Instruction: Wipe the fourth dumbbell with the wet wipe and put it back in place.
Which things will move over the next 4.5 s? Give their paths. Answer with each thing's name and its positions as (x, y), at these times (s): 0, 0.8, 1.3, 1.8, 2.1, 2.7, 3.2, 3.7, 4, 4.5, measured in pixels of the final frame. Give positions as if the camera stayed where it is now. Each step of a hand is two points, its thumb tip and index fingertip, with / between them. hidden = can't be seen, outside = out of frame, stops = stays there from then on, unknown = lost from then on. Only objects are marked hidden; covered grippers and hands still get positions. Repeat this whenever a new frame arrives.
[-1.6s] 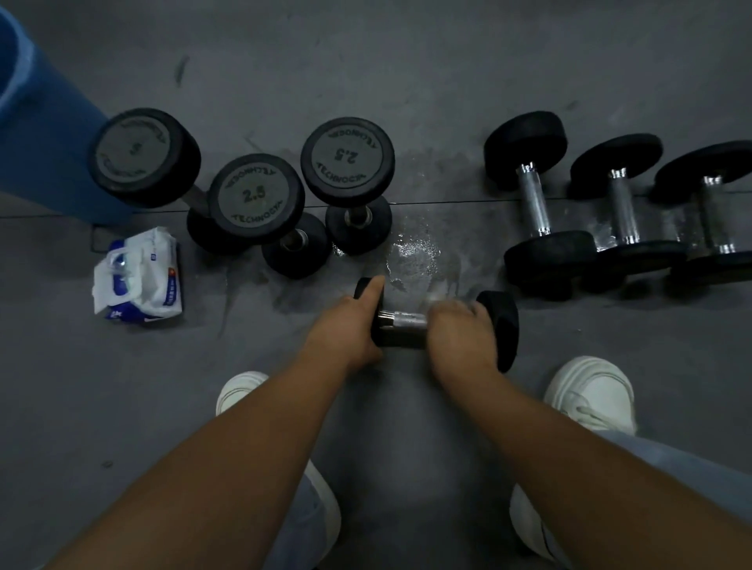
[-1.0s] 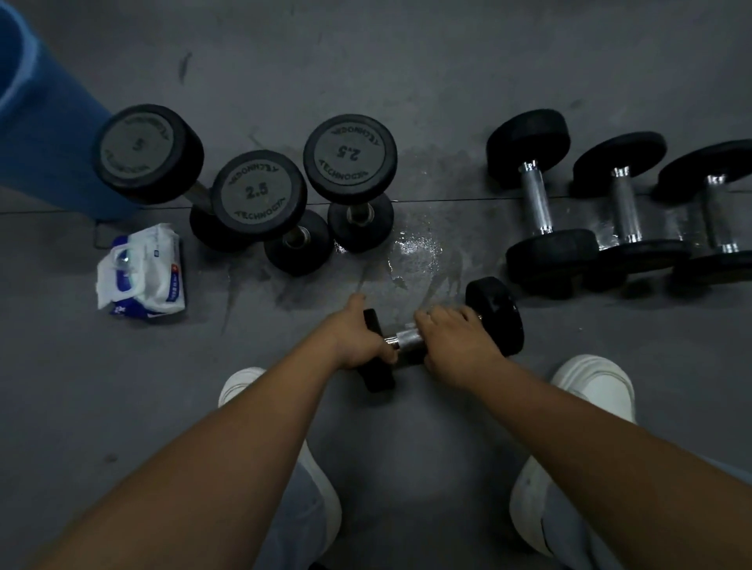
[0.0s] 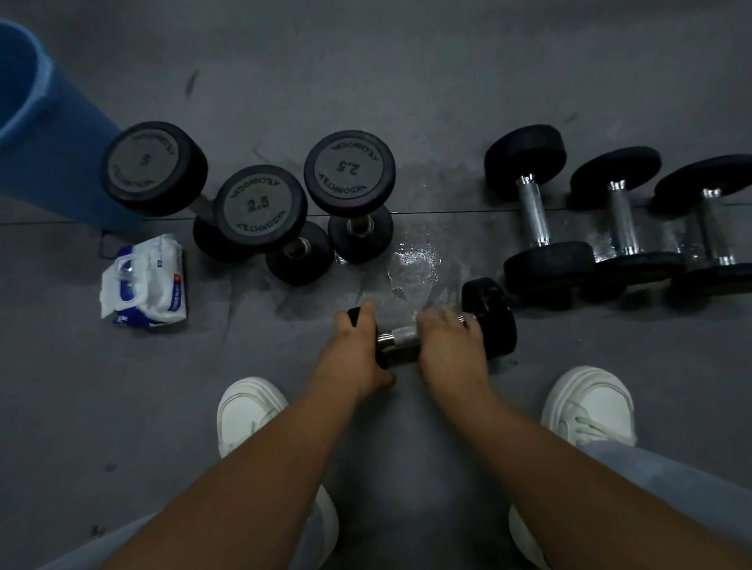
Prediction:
white wet wipe: (416, 321) (408, 342) hidden hidden hidden hidden hidden hidden hidden hidden
left hand: (391, 379)/(369, 302) (394, 359)/(374, 300) (390, 373)/(373, 293) (389, 373)/(375, 291) (389, 373)/(374, 291) (387, 368)/(374, 288) (386, 363)/(374, 283) (385, 362)/(374, 284) (387, 362)/(374, 283) (387, 323)/(354, 280)
right hand: (430, 328)/(419, 311) (403, 360)/(414, 341) (434, 314)/(431, 308) (432, 334)/(428, 325) (432, 310)/(426, 305) (412, 351)/(402, 340) (423, 324)/(412, 322) (416, 320)/(409, 314) (423, 328)/(411, 320) (439, 330)/(427, 311)

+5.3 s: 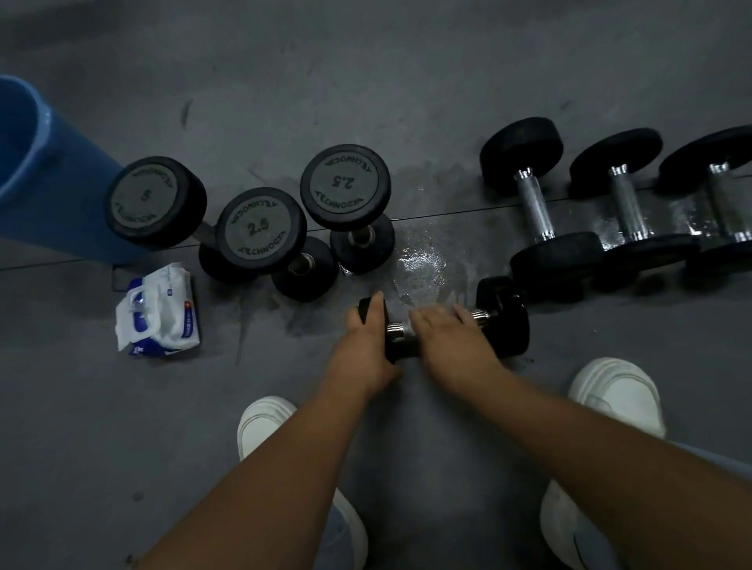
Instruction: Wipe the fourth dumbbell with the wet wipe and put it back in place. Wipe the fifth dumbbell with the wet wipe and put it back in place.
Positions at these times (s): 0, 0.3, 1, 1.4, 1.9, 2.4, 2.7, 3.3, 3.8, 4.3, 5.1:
black dumbbell with chrome handle: (438, 326) (439, 337) (444, 343) (441, 346) (435, 330) (436, 328) (436, 328) (435, 325) (437, 323) (436, 326) (492, 357)
white wet wipe: hidden (416, 335) (417, 342) (417, 346) (424, 329) (431, 312) (409, 333) (410, 313) (399, 315) (442, 267) (627, 294)
left hand: (396, 368)/(377, 291) (397, 350)/(375, 290) (401, 368)/(385, 298) (398, 364)/(381, 306) (394, 373)/(375, 295) (391, 374)/(376, 294) (390, 372)/(376, 293) (392, 369)/(377, 285) (397, 333)/(357, 287) (401, 330)/(362, 297) (532, 399)/(556, 304)
right hand: (421, 344)/(409, 310) (426, 349)/(423, 339) (424, 362)/(413, 352) (427, 354)/(426, 333) (411, 343)/(399, 331) (440, 325)/(428, 317) (421, 332)/(416, 327) (423, 348)/(406, 331) (428, 345)/(406, 334) (453, 311)/(427, 282) (619, 368)/(623, 296)

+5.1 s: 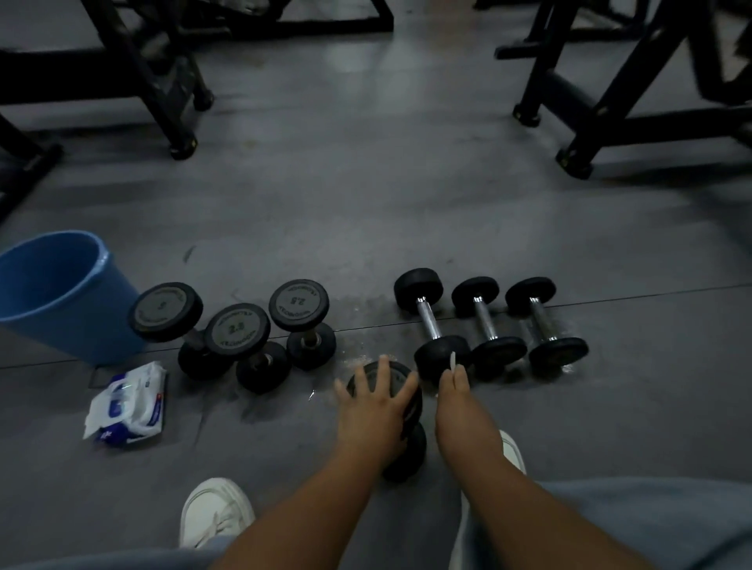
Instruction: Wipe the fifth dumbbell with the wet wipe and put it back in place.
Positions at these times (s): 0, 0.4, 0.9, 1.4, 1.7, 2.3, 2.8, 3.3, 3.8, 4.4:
black dumbbell with chrome handle: (391, 417) (403, 427) (378, 366) (373, 283) (369, 300) (368, 307) stops
black dumbbell with chrome handle: (429, 320) (429, 320) (429, 320) (429, 320) (429, 320) (429, 320) (430, 323) (413, 348) (347, 444) (343, 439)
white wet wipe: (452, 362) (457, 356) (444, 289) (425, 216) (424, 236) (454, 269) (453, 287) (423, 309) (352, 422) (335, 409)
left hand: (410, 437)/(415, 369) (426, 462)/(435, 376) (406, 376)/(408, 309) (398, 286)/(391, 236) (393, 306)/(385, 258) (457, 359)/(451, 307) (442, 358)/(445, 337) (395, 389)/(412, 372) (301, 469)/(307, 475) (313, 492)/(293, 418)
right hand: (454, 408)/(452, 364) (467, 404)/(463, 374) (451, 331)/(442, 293) (437, 258)/(423, 221) (437, 274)/(422, 242) (464, 307)/(454, 270) (473, 318)/(453, 287) (452, 337)/(423, 310) (380, 446)/(352, 422) (355, 430)/(338, 407)

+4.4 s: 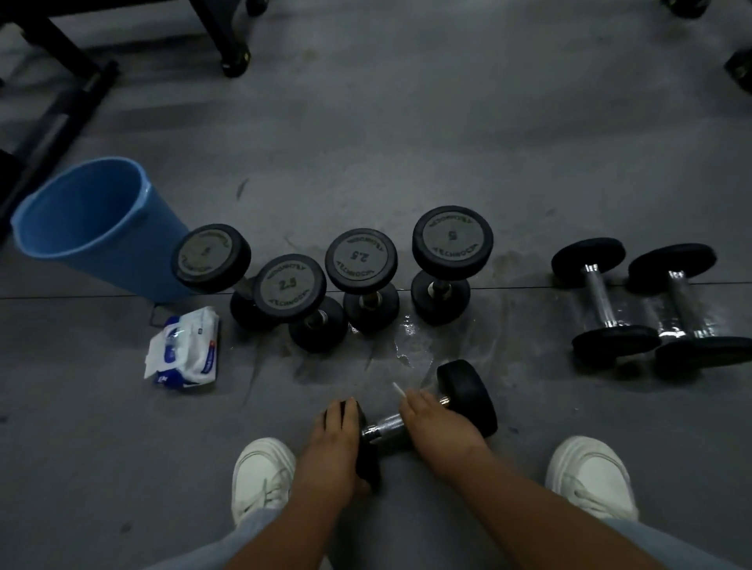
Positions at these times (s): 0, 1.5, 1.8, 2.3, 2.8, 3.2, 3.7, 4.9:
black dumbbell with chrome handle: (405, 421) (453, 414) stops
white wet wipe: (399, 390) hidden hidden (419, 447) (421, 429) (416, 404) (412, 395) (407, 404)
left hand: (370, 481)/(350, 393) (401, 452)/(392, 372) stops
right hand: (422, 419)/(403, 387) (405, 434)/(409, 388) (415, 444)/(415, 410) (417, 452)/(413, 443) (407, 423)/(403, 425) (417, 453)/(410, 416) (413, 436)/(405, 386) (413, 406)/(415, 393)

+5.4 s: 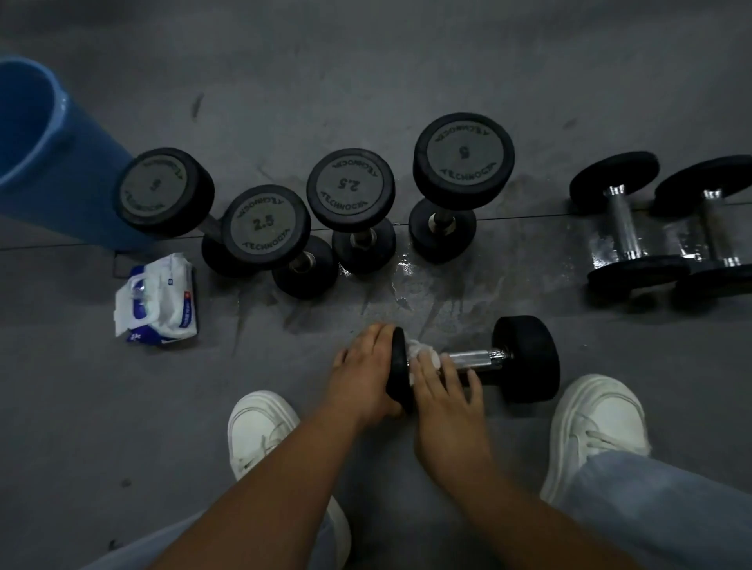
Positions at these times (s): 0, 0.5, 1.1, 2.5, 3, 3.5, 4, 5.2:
white wet wipe: (423, 355) (430, 351) (420, 398) (412, 357) (411, 352) (425, 413) (424, 381) (424, 379)
right hand: (424, 429)/(420, 368) (420, 400)/(417, 342) (425, 400)/(411, 401) (412, 356)/(410, 347) (419, 360)/(412, 334) (430, 409)/(423, 403) (414, 383)/(402, 373) (422, 377)/(416, 367)

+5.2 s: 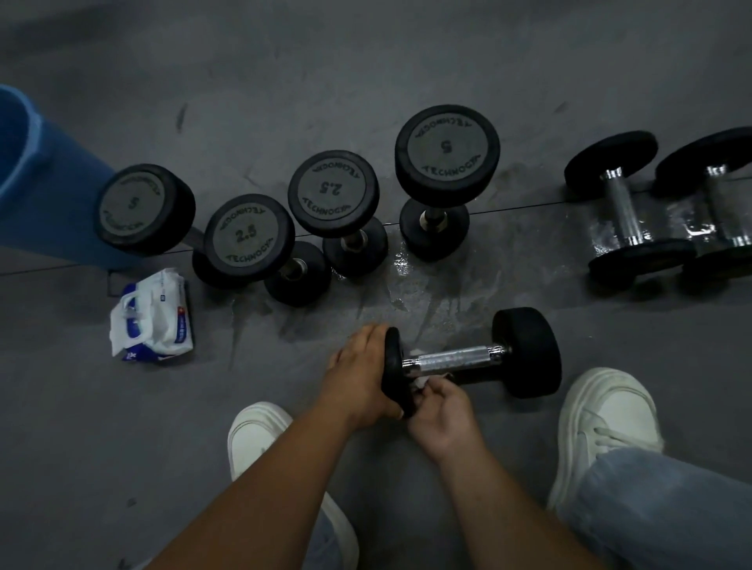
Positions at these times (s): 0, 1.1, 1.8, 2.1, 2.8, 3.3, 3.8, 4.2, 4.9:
white wet wipe: (423, 382) (407, 349) (433, 377) (498, 334) (494, 335) (484, 392) (481, 378) (487, 368) hidden
right hand: (421, 380)/(413, 371) (416, 362)/(410, 368) (440, 373)/(422, 370) (492, 356)/(478, 338) (489, 406)/(493, 336) (473, 403)/(468, 384) (480, 369)/(487, 363) (487, 368)/(480, 351) (466, 333)/(471, 333)

